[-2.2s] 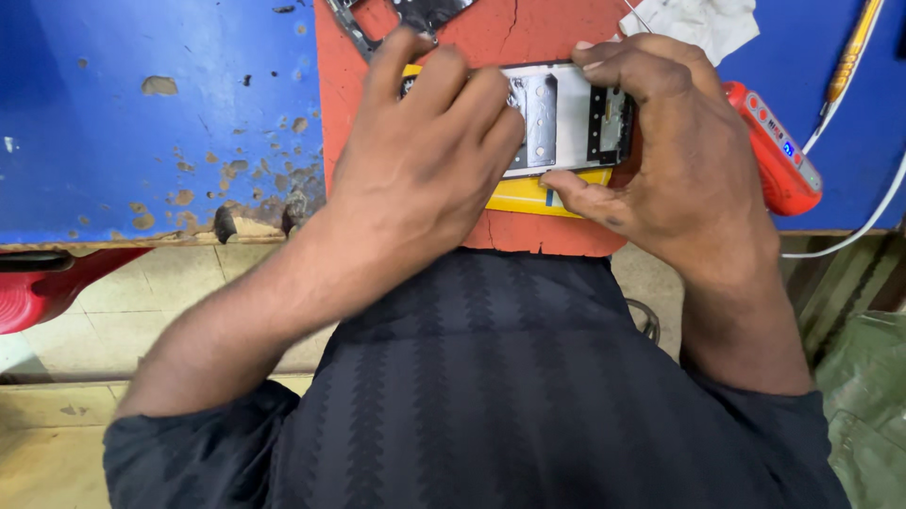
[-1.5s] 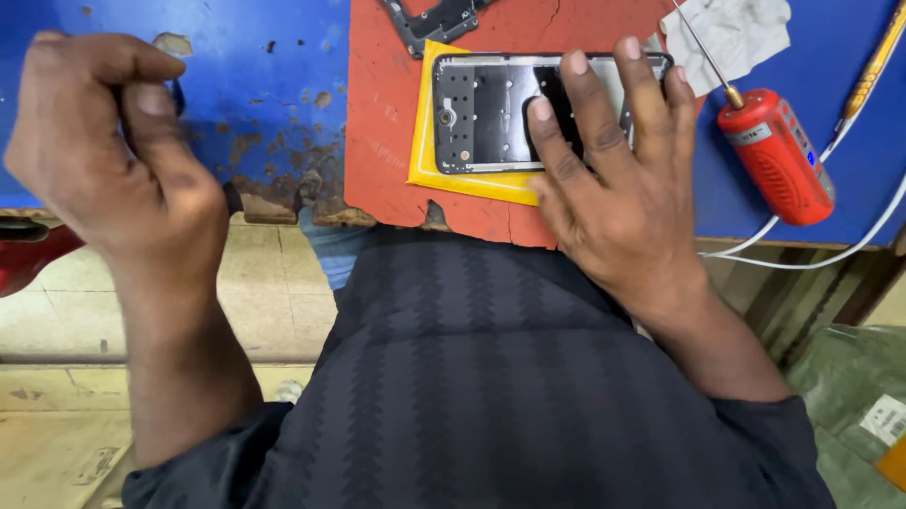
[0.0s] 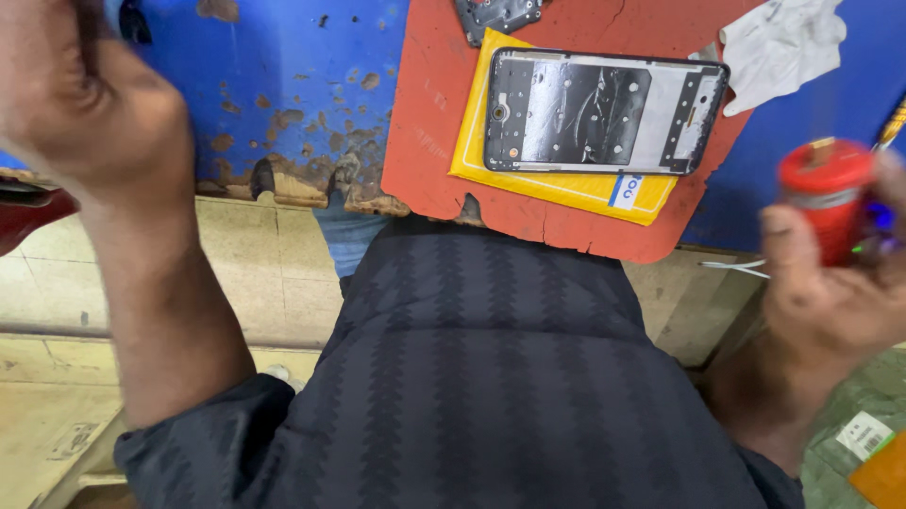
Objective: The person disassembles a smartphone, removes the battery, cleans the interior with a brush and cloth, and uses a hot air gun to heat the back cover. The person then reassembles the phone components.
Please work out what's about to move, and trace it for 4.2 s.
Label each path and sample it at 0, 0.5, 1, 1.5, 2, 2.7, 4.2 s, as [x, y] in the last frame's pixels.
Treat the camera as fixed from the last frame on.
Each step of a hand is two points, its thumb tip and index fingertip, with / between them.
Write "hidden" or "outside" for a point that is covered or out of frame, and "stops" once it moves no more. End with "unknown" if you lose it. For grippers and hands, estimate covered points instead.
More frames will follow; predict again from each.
black smartphone frame: [606, 113] [606, 113] [626, 114] [630, 101] [637, 87] [633, 83] [642, 68]
red electric glue remover tool: [827, 201] [657, 234] [655, 231] [647, 239] [645, 238] [640, 241] [655, 250]
left hand: [75, 18]/outside [519, 193]/[532, 41] [550, 201]/[578, 114] [547, 201]/[565, 114] [554, 196]/[554, 63] [556, 192]/[555, 69] [535, 192]/[541, 176]
right hand: [775, 209]/[854, 184] [617, 232]/[675, 198] [620, 230]/[671, 194] [612, 239]/[664, 207] [609, 239]/[661, 208] [607, 245]/[658, 214] [615, 263]/[653, 200]

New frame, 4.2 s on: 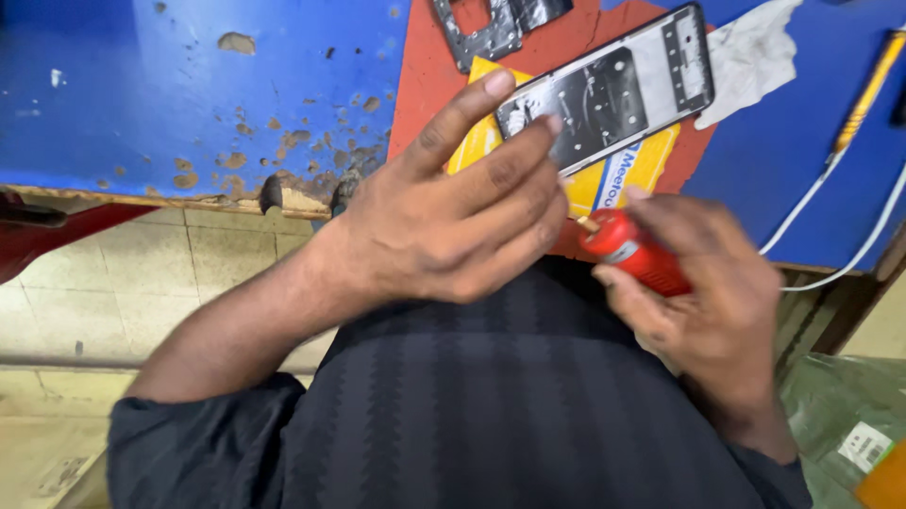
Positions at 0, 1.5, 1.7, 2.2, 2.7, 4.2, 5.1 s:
black smartphone frame: [606, 93] [606, 93] [606, 93] [606, 93] [629, 94] [605, 103] [606, 111]
red electric glue remover tool: [637, 254] [602, 274] [644, 247] [689, 235] [684, 237] [556, 260] [581, 219]
left hand: [523, 200]/[529, 185] [190, 84]/[198, 63] [189, 62]/[218, 11] [488, 177]/[513, 144] [530, 184]/[520, 161] [532, 206]/[515, 75] [529, 217]/[514, 69]
right hand: [600, 267]/[633, 207] [578, 296]/[591, 228] [605, 265]/[658, 205] [644, 236]/[705, 199] [642, 235]/[696, 192] [525, 275]/[567, 222] [539, 236]/[586, 174]

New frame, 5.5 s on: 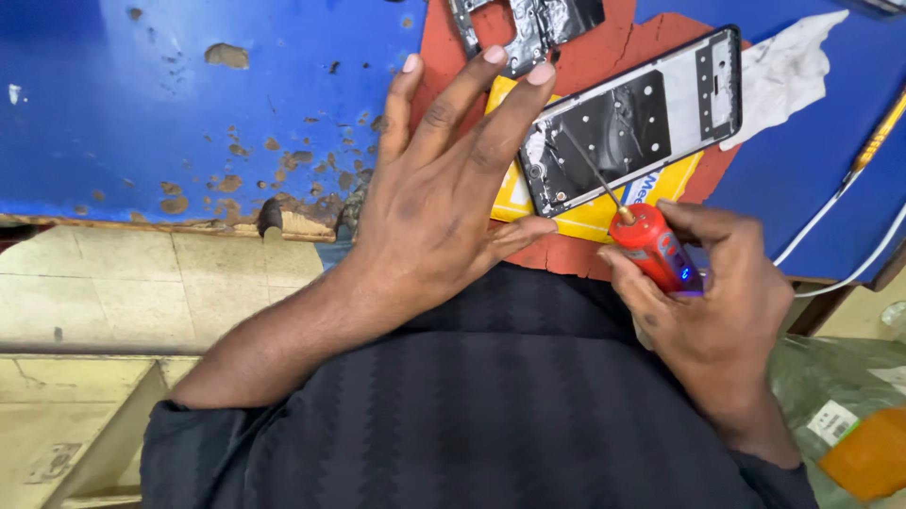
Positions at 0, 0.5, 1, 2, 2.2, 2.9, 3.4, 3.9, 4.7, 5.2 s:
black smartphone frame: [628, 122] [627, 115] [628, 115] [613, 116] [613, 116] [613, 116] [615, 113] [536, 144] stops
red electric glue remover tool: [655, 252] [635, 244] [626, 249] [677, 257] [692, 258] [795, 234] [789, 231] [736, 250] stops
left hand: [548, 228]/[531, 90] [554, 225]/[565, 125] [548, 232]/[559, 166] [494, 152]/[509, 131] [430, 127]/[424, 119] unknown
right hand: [604, 248]/[672, 206] [600, 250]/[649, 195] [593, 257]/[639, 197] [633, 250]/[687, 202] [643, 249]/[696, 208] [738, 237]/[811, 223] [728, 228]/[805, 221] [674, 236]/[747, 217] [677, 235]/[735, 234] [677, 237]/[737, 235]

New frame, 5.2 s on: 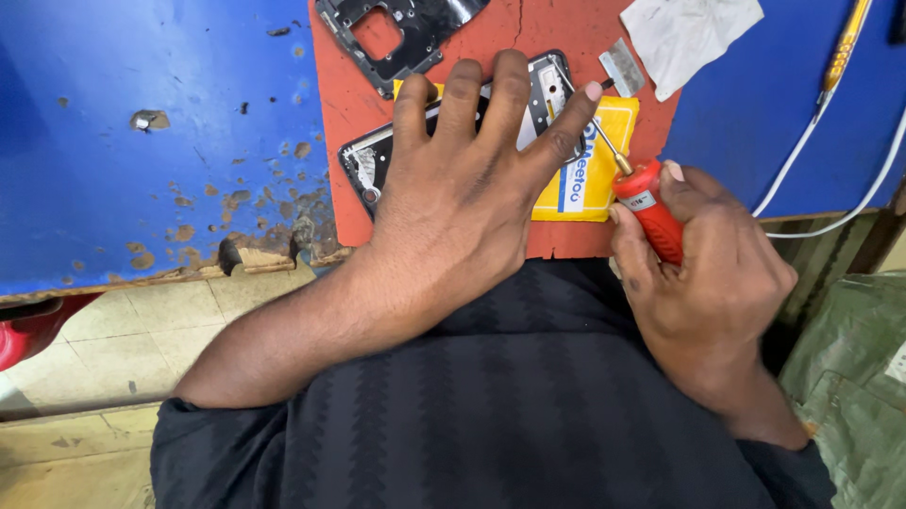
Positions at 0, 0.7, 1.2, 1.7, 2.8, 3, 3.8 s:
black smartphone frame: [462, 137] [462, 140] [462, 139] [460, 139] [442, 142] stops
red electric glue remover tool: [653, 212] [653, 211] [646, 214] [665, 218] [691, 162] stops
left hand: [516, 168]/[575, 88] [512, 169]/[575, 92] [511, 171]/[574, 92] [516, 179]/[570, 81] [481, 202]/[442, 71] [477, 202]/[439, 69] [474, 202]/[434, 65]
right hand: [619, 204]/[672, 192] [617, 205]/[671, 191] [613, 205]/[664, 190] [628, 207]/[693, 184] [517, 83]/[532, 79] [530, 80]/[531, 68] [530, 108]/[548, 74]

